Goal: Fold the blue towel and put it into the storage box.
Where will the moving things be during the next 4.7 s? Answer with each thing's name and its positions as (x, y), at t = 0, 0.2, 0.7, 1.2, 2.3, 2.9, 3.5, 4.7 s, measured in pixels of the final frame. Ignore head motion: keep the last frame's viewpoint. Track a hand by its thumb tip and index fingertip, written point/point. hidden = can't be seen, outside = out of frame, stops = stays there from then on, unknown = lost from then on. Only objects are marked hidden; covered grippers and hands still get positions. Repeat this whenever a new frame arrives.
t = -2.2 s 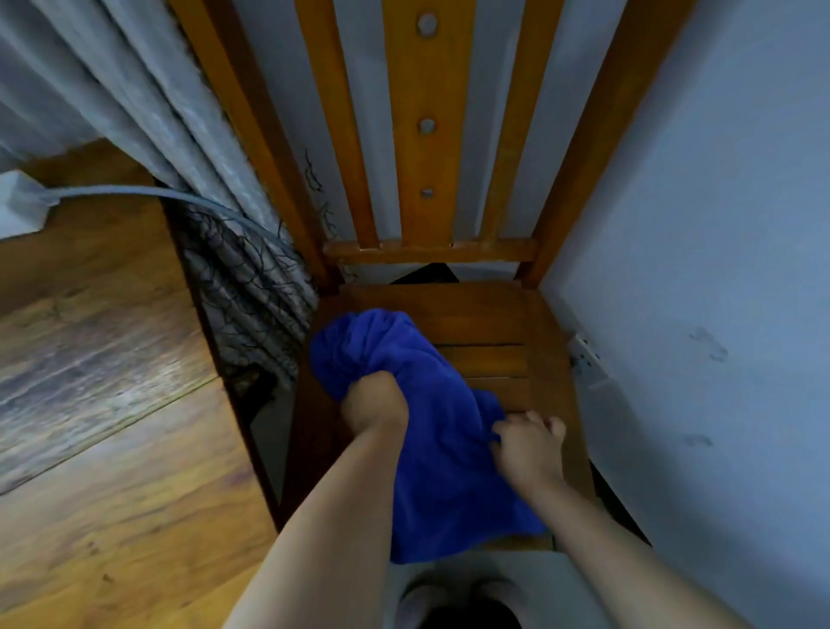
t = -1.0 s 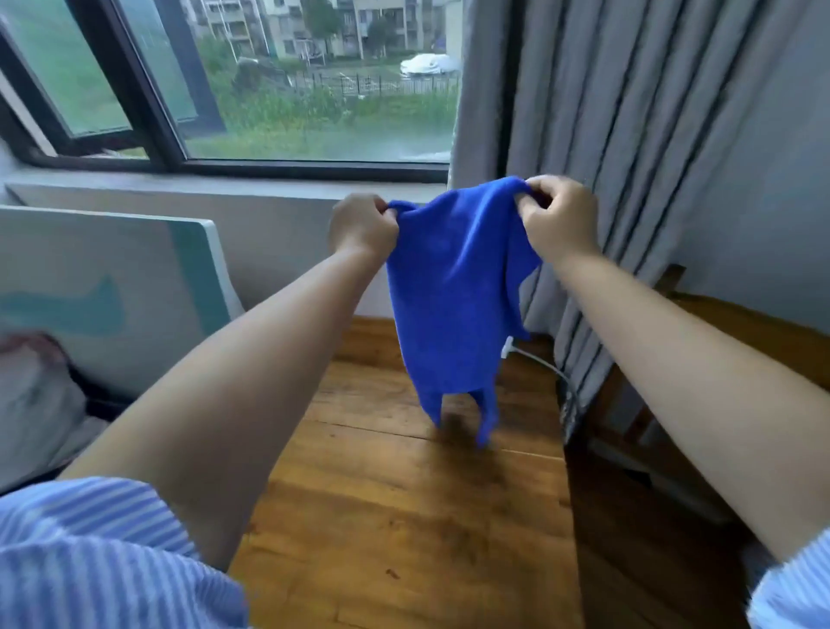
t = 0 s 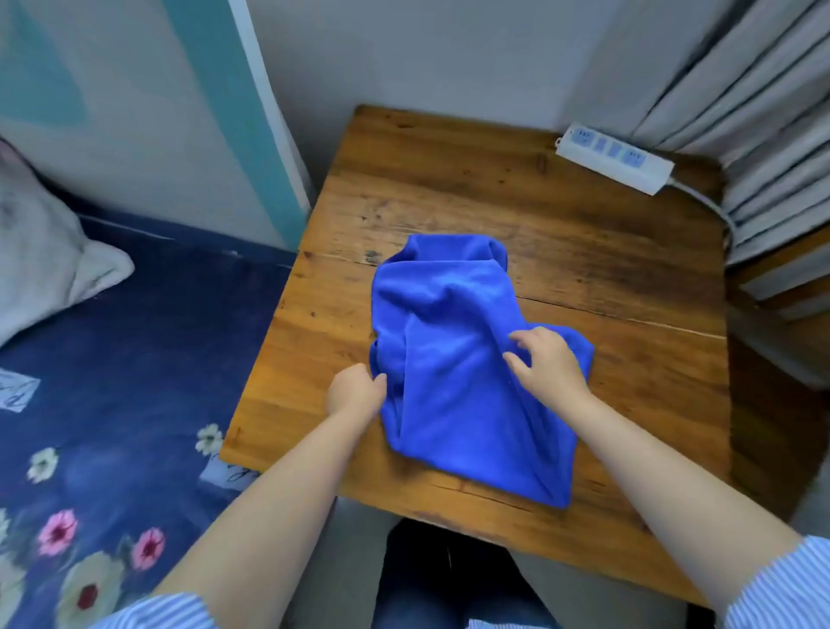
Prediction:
blue towel: (464, 370) (463, 368) (453, 378) (449, 381) (499, 346) (489, 346) (489, 334) (474, 288)
left hand: (379, 373)/(364, 381) (388, 349)/(371, 344) (350, 408)/(354, 404) (336, 395)/(341, 395) (371, 318)/(368, 328) (368, 349)/(373, 348) (359, 275)/(366, 276) (338, 187)/(342, 182)
right hand: (508, 351)/(511, 335) (512, 346)/(520, 348) (496, 447)/(476, 433) (488, 415)/(486, 428) (671, 265)/(659, 270) (567, 336)/(573, 327) (607, 222)/(598, 217) (562, 165)/(553, 184)

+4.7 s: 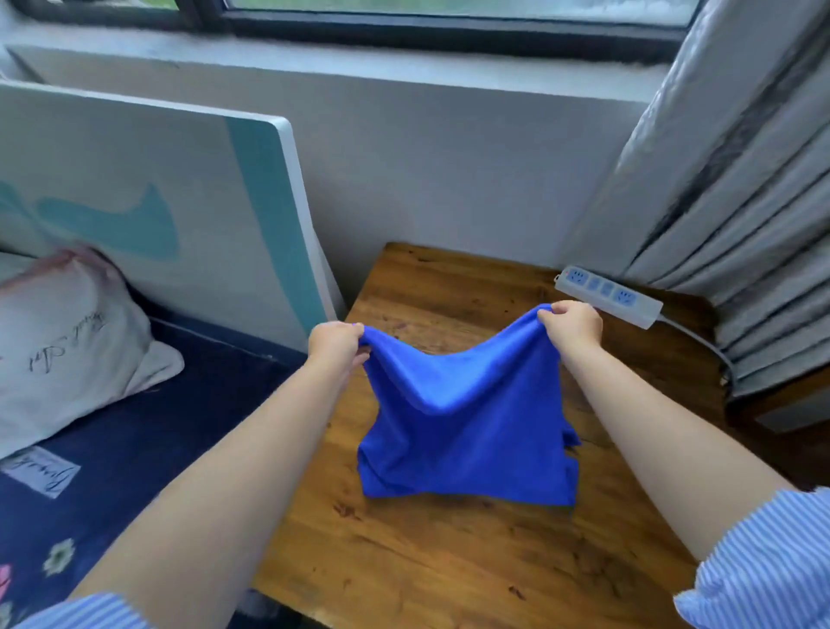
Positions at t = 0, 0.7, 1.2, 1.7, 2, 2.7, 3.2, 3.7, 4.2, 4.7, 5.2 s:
blue towel: (469, 418) (485, 293) (476, 466) (470, 486) (471, 491) (473, 483) (486, 471) (487, 469) (472, 477) (473, 435) (518, 314)
left hand: (357, 330)/(359, 330) (360, 281)/(370, 298) (357, 523)/(356, 528) (370, 438)/(367, 443) (389, 384)/(389, 379) (378, 363)/(381, 369) (430, 352)/(425, 354) (423, 350)/(417, 354) (386, 346)/(376, 348) (333, 289)/(342, 285) (322, 188)/(331, 188)
right hand: (546, 314)/(539, 329) (607, 279)/(597, 280) (574, 589)/(578, 596) (559, 477)/(569, 491) (542, 397)/(538, 391) (565, 387)/(554, 385) (603, 399)/(596, 407) (597, 394)/(595, 395) (611, 394)/(609, 398) (709, 350)/(683, 336) outside

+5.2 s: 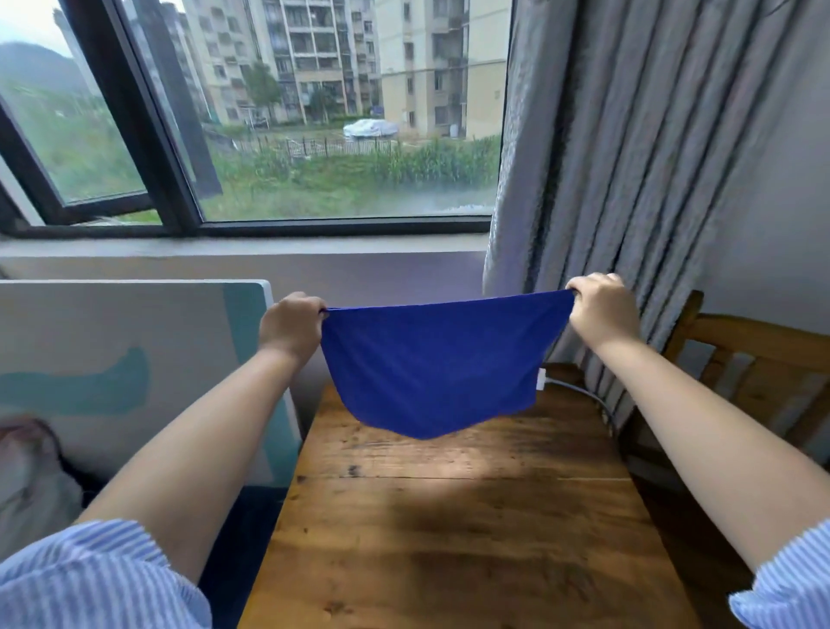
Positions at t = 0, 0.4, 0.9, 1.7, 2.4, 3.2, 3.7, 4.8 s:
blue towel: (441, 363) (443, 418) (411, 332) (435, 491) (440, 513) (440, 513) (440, 513) (445, 548)
left hand: (317, 305)/(319, 307) (319, 326)/(328, 326) (302, 302)/(306, 298) (341, 585)/(338, 586) (381, 548)/(368, 551) (389, 443)/(379, 426) (375, 435)/(367, 422) (333, 563)/(345, 558)
right hand: (591, 294)/(576, 287) (558, 311)/(545, 310) (523, 282)/(511, 278) (551, 563)/(546, 565) (496, 523)/(509, 529) (448, 436)/(448, 418) (481, 423)/(473, 400) (552, 524)/(535, 519)

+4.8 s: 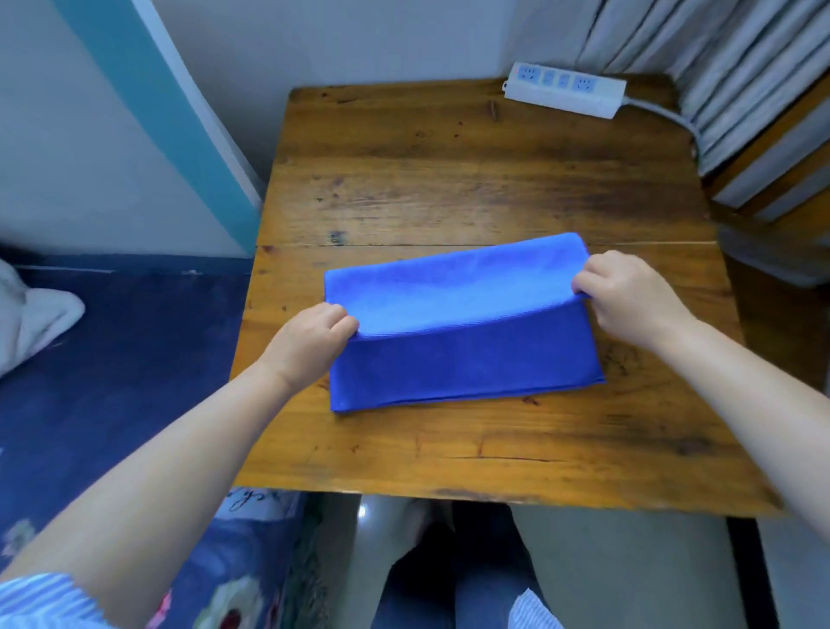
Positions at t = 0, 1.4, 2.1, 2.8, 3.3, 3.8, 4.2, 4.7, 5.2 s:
blue towel: (462, 324) (462, 331) (462, 331) (462, 331) (462, 331) (519, 317) (577, 275) (545, 320) (535, 332)
left hand: (321, 347)/(335, 342) (399, 303)/(388, 271) (386, 315)/(359, 284) (389, 380)/(370, 344) (507, 292)/(507, 258) (571, 221)/(586, 202) (543, 168)/(565, 163) (444, 313)/(458, 309) (433, 332)/(445, 331)
right hand: (618, 301)/(596, 296) (434, 302)/(426, 271) (547, 274)/(565, 246) (560, 365)/(588, 334) (557, 368)/(599, 341) (644, 305)/(641, 302) (692, 208)/(680, 200) (599, 376)/(584, 366) (555, 419)/(548, 396)

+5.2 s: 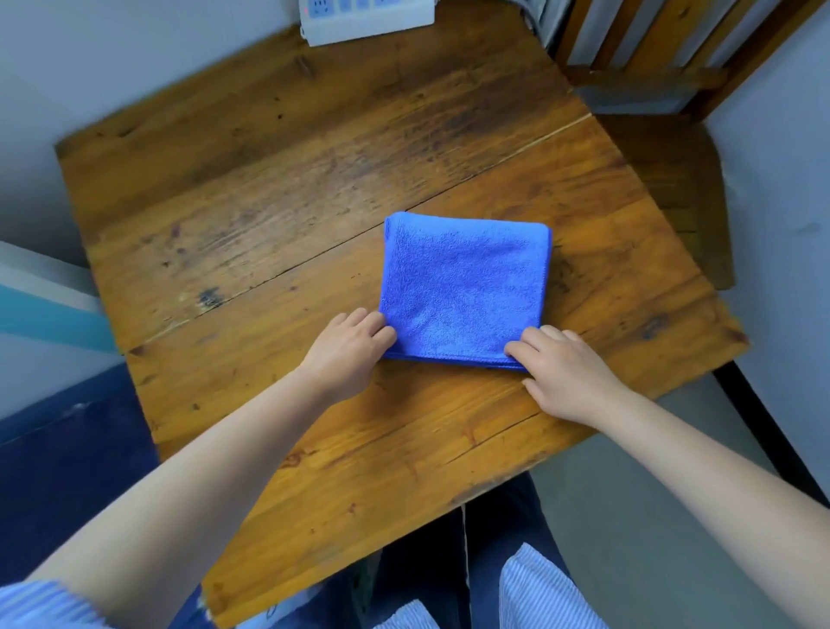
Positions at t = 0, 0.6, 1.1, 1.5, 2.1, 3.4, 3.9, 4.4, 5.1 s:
blue towel: (464, 291) (465, 298) (465, 298) (465, 298) (465, 293) hidden hidden hidden outside
left hand: (364, 349)/(377, 339) (419, 197)/(405, 174) (429, 223)/(422, 200) (406, 219)/(399, 191) (400, 334)/(361, 314) unknown
right hand: (523, 371)/(507, 350) (483, 212)/(479, 181) (472, 247)/(475, 206) (490, 242)/(501, 204) (411, 245)/(388, 220) unknown

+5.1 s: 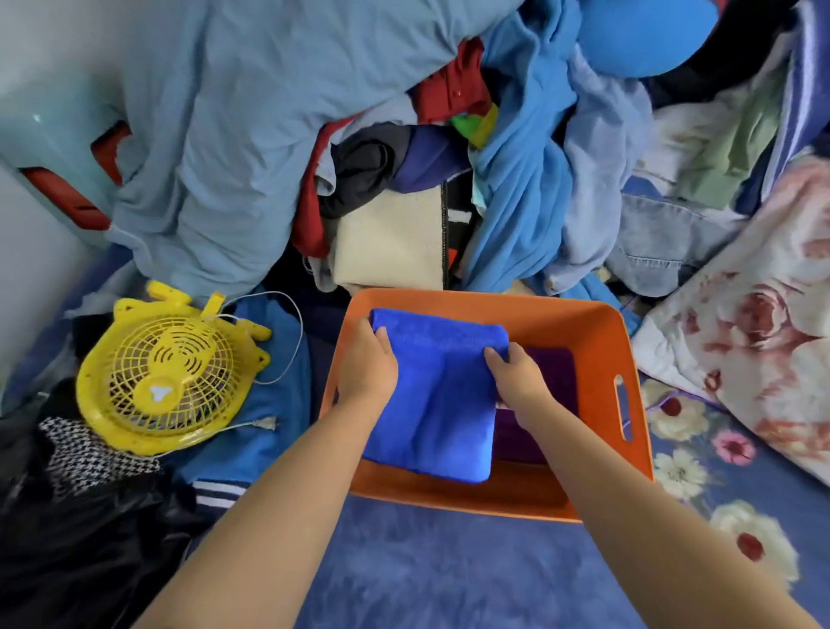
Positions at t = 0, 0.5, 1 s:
blue towel: (434, 393) (421, 394) (419, 399)
left hand: (374, 322)/(369, 324) (383, 360)/(367, 339) (411, 401)/(396, 369)
right hand: (487, 347)/(485, 356) (448, 370)/(467, 357) (433, 402)/(446, 370)

